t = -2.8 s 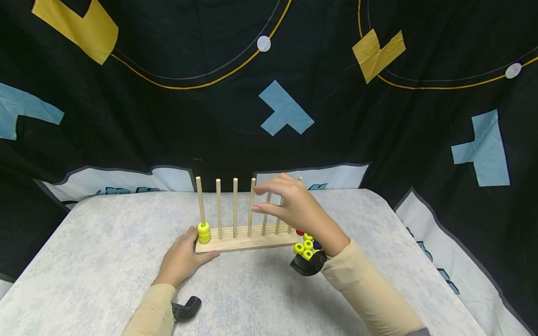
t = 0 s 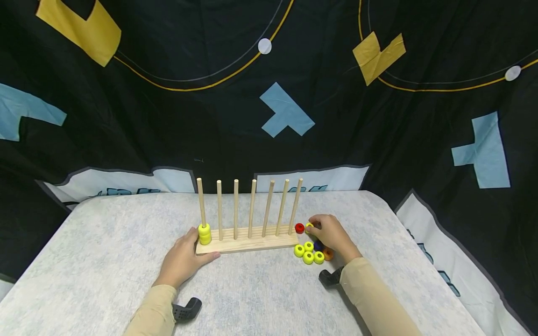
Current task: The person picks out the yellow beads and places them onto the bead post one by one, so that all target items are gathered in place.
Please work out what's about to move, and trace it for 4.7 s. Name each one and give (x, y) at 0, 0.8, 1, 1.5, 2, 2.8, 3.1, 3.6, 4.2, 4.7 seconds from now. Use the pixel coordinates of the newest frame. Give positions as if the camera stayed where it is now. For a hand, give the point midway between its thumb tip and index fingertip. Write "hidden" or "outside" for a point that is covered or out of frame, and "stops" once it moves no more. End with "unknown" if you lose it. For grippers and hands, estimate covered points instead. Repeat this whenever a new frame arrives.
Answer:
yellow bead: (308, 226) (309, 224) (310, 220) (315, 204) (319, 188) (311, 163) (296, 160) (264, 159) (222, 165) (202, 171)
right hand: (299, 225) (299, 223) (300, 219) (304, 205) (308, 189) (302, 165) (287, 163) (256, 165) (216, 170) (197, 174)

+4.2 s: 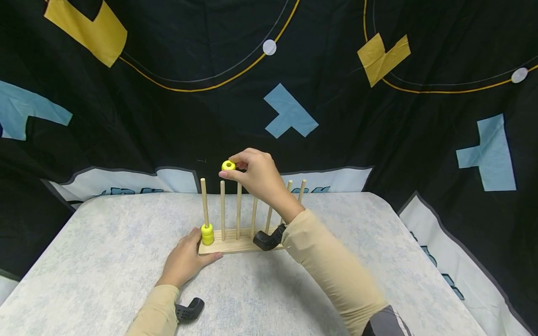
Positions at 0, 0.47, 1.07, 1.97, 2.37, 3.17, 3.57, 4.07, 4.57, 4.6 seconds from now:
yellow bead: (228, 166) (208, 172) (204, 177) (205, 183) (212, 223) stops
right hand: (220, 171) (201, 174) (194, 180) (196, 185) (198, 184) (216, 187) (235, 199) (265, 217) (292, 233) (292, 234)

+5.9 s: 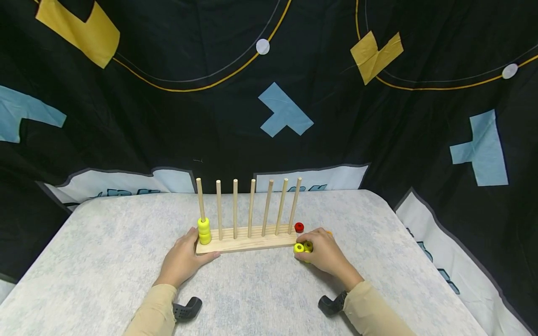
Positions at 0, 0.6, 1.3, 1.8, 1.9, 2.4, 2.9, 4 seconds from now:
yellow bead: (298, 248) (299, 243) (307, 222) (317, 196) (317, 191) (312, 175) (293, 165) (220, 167)
right hand: (289, 247) (289, 244) (296, 220) (305, 197) (306, 192) (301, 176) (283, 168) (211, 173)

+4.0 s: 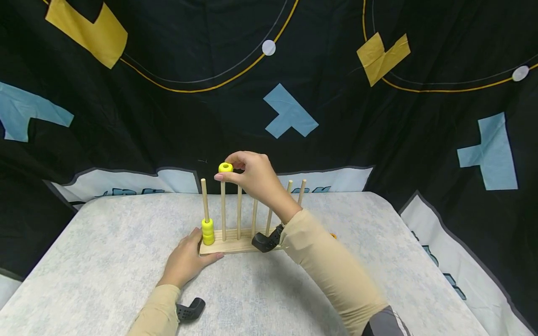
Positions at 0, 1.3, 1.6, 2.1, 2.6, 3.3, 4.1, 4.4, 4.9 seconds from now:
yellow bead: (225, 168) (202, 179) (203, 182) (203, 183) (203, 184) (204, 185) (207, 217) stops
right hand: (216, 173) (193, 184) (194, 186) (195, 187) (197, 188) (198, 188) (202, 185) (211, 194) (235, 212)

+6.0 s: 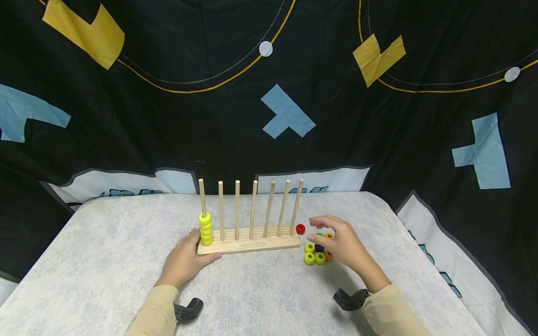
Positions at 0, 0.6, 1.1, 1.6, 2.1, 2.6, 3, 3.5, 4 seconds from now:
yellow bead: (319, 259) (319, 259) (320, 258) (320, 259) (321, 255) (326, 232) (327, 209) (323, 184) (307, 170)
right hand: (301, 228) (309, 248) (308, 255) (309, 258) (310, 254) (313, 232) (315, 210) (311, 185) (295, 173)

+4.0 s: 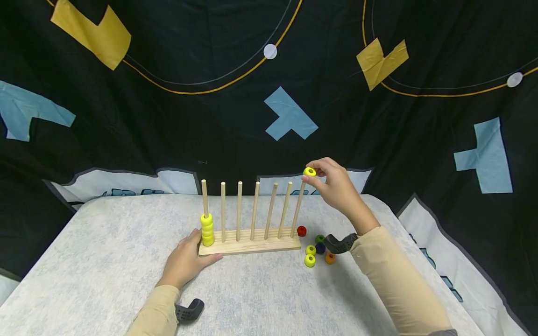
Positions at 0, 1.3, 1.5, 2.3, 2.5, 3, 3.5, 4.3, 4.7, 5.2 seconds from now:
yellow bead: (309, 172) (224, 170) (213, 173) (203, 180) (203, 182) (204, 184) (203, 185) (207, 212) stops
right hand: (298, 175) (213, 175) (202, 177) (194, 182) (195, 183) (197, 185) (199, 186) (207, 185) (225, 204) (263, 215)

